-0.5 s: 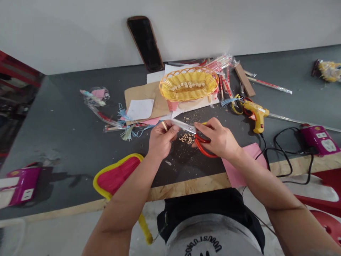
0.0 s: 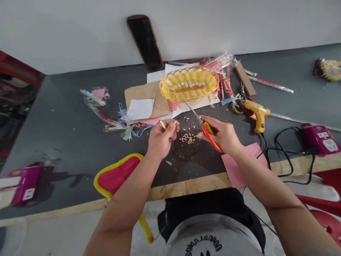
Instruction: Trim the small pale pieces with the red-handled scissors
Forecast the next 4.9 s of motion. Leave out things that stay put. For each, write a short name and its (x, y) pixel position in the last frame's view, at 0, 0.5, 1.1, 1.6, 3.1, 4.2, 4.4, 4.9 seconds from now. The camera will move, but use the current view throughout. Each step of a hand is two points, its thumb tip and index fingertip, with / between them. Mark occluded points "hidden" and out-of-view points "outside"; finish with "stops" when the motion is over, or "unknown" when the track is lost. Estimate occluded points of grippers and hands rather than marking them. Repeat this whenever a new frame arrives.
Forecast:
red and yellow handled scissors: (204, 126) (210, 119) (213, 116) (211, 119) (213, 117) (198, 133) stops
short pale wooden stick: (163, 125) (179, 131) (181, 130) (182, 122) (171, 118) (172, 127) stops
left hand: (179, 123)/(177, 126) (184, 132)/(185, 130) (177, 132)/(185, 129) (177, 127)/(186, 122) (172, 119)/(175, 119) (179, 127)/(178, 125) (179, 127)/(179, 127) (180, 129)/(181, 130)
right hand: (196, 135)/(199, 119) (201, 128)/(204, 112) (205, 121)/(206, 110) (202, 125)/(204, 111) (203, 123)/(206, 109) (193, 140)/(191, 122) (192, 141)/(191, 123) (192, 141)/(188, 125)

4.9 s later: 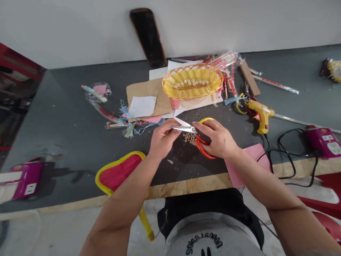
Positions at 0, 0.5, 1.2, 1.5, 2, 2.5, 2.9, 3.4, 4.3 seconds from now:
red and yellow handled scissors: (198, 133) (199, 131) (201, 129) (202, 129) (201, 130) (203, 129) (199, 134) (199, 135) (218, 121)
left hand: (183, 128)/(183, 129) (180, 126)/(183, 126) (185, 127)/(182, 128) (186, 127)/(183, 128) (186, 127)/(182, 125) (184, 127)/(182, 125) (182, 127)/(180, 126) (182, 128)/(180, 128) (183, 125)/(181, 121)
right hand: (194, 141)/(191, 124) (195, 139)/(193, 121) (200, 132)/(195, 119) (202, 131)/(196, 118) (199, 133)/(195, 120) (197, 135)/(197, 119) (192, 143)/(192, 125) (193, 142)/(191, 126) (220, 128)/(218, 113)

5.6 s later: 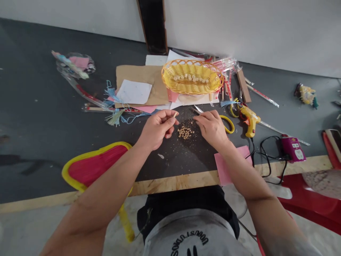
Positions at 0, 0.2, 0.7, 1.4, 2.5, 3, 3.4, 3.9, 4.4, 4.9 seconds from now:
red and yellow handled scissors: (216, 120) (216, 120) (216, 120) (216, 120) (216, 120) (216, 120) (213, 122) (215, 122) (200, 124) (194, 132)
short pale wooden stick: (175, 114) (178, 117) (186, 127) (187, 129) (187, 129) (184, 125) (175, 115) (173, 112) (173, 113) (176, 121)
left hand: (178, 119)/(177, 115) (181, 121)/(180, 118) (190, 129)/(189, 129) (191, 131)/(188, 132) (190, 130)/(186, 135) (185, 125)/(184, 130) (178, 115)/(175, 120) (178, 114)/(174, 115) (177, 113)/(174, 118) (178, 121)/(178, 122)
right hand: (198, 120)/(192, 120) (193, 122)/(190, 123) (192, 126)/(191, 128) (191, 129)/(190, 131) (190, 129)/(189, 132) (194, 127)/(192, 130) (213, 128)/(216, 120) (216, 128)/(215, 119) (192, 147)/(193, 112) (187, 149)/(186, 122)

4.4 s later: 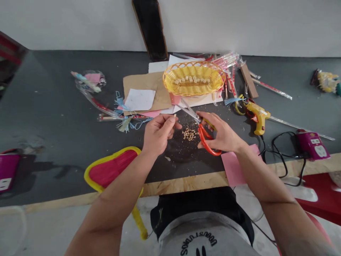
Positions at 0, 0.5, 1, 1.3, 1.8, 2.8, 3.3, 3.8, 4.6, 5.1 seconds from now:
red and yellow handled scissors: (201, 125) (196, 134) (195, 134) stops
short pale wooden stick: (175, 117) (179, 123) (179, 123) (179, 123) (178, 123) (178, 125) (179, 127) (180, 124) (180, 126) (180, 128)
left hand: (178, 117)/(177, 121) (180, 124)/(181, 124) (180, 124)/(181, 127) (180, 124)/(180, 128) (181, 124)/(177, 126) (181, 126)/(178, 128) (183, 128)/(179, 132) (182, 125)/(179, 126) (184, 127)/(178, 129) (186, 130)/(178, 133)
right hand: (196, 148)/(196, 114) (191, 151)/(189, 123) (190, 148)/(187, 123) (191, 147)/(188, 123) (189, 146)/(187, 123) (187, 148)/(187, 123) (187, 149)/(187, 125) (188, 145)/(189, 123) (187, 147)/(187, 124) (187, 149)/(186, 124)

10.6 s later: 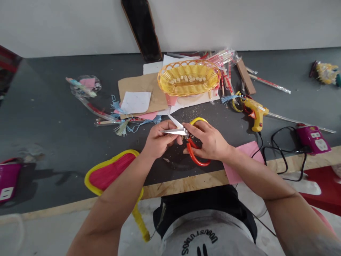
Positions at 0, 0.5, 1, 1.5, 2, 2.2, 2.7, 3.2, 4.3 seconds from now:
left hand: (183, 132)/(176, 135) (182, 128)/(177, 129) (182, 130)/(178, 133) (181, 130)/(178, 133) (180, 127)/(175, 130) (181, 130)/(177, 134) (182, 128)/(177, 132) (182, 129)/(180, 133) (179, 126)/(177, 130)

